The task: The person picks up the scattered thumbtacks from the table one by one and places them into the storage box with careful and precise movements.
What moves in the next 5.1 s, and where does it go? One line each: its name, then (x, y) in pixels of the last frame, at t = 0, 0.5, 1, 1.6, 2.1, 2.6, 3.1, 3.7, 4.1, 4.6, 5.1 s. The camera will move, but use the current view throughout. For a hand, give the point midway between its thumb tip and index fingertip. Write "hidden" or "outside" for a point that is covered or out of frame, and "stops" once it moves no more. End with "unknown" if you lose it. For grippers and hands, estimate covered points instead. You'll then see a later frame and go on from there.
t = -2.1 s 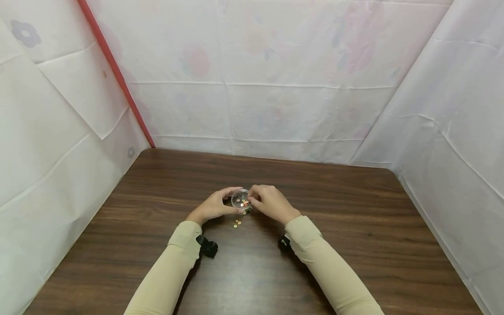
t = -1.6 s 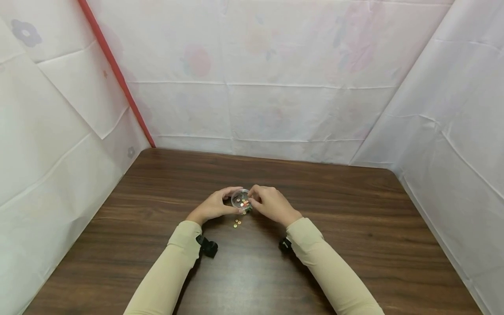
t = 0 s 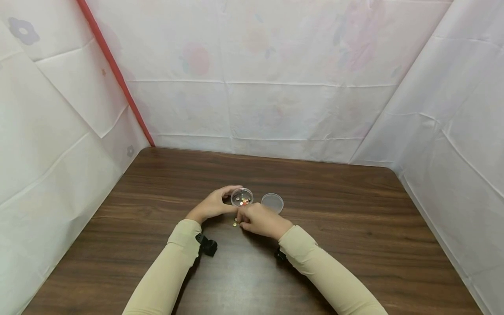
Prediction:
yellow thumbtack: (239, 222) (239, 223) (240, 222) (243, 209) (246, 198) (244, 195) (243, 196) (242, 202) stops
right hand: (232, 225) (230, 226) (233, 224) (236, 212) (240, 199) (237, 196) (235, 196) (236, 202) (234, 211) (228, 226) (227, 228)

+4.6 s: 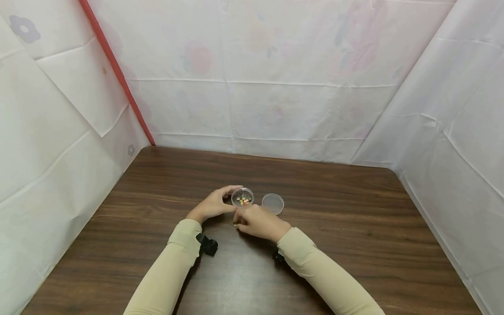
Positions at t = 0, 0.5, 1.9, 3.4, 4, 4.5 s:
yellow thumbtack: (235, 225) (236, 226) (236, 226) (241, 198) (239, 199) hidden
right hand: (228, 226) (227, 228) (228, 228) (234, 199) (232, 198) (233, 207)

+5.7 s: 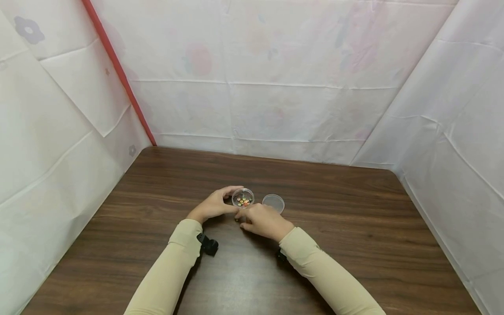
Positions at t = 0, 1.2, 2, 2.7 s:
small gold thumbtack: (237, 220) (240, 224) (247, 207) (246, 198)
right hand: (230, 223) (233, 226) (238, 210) (239, 199)

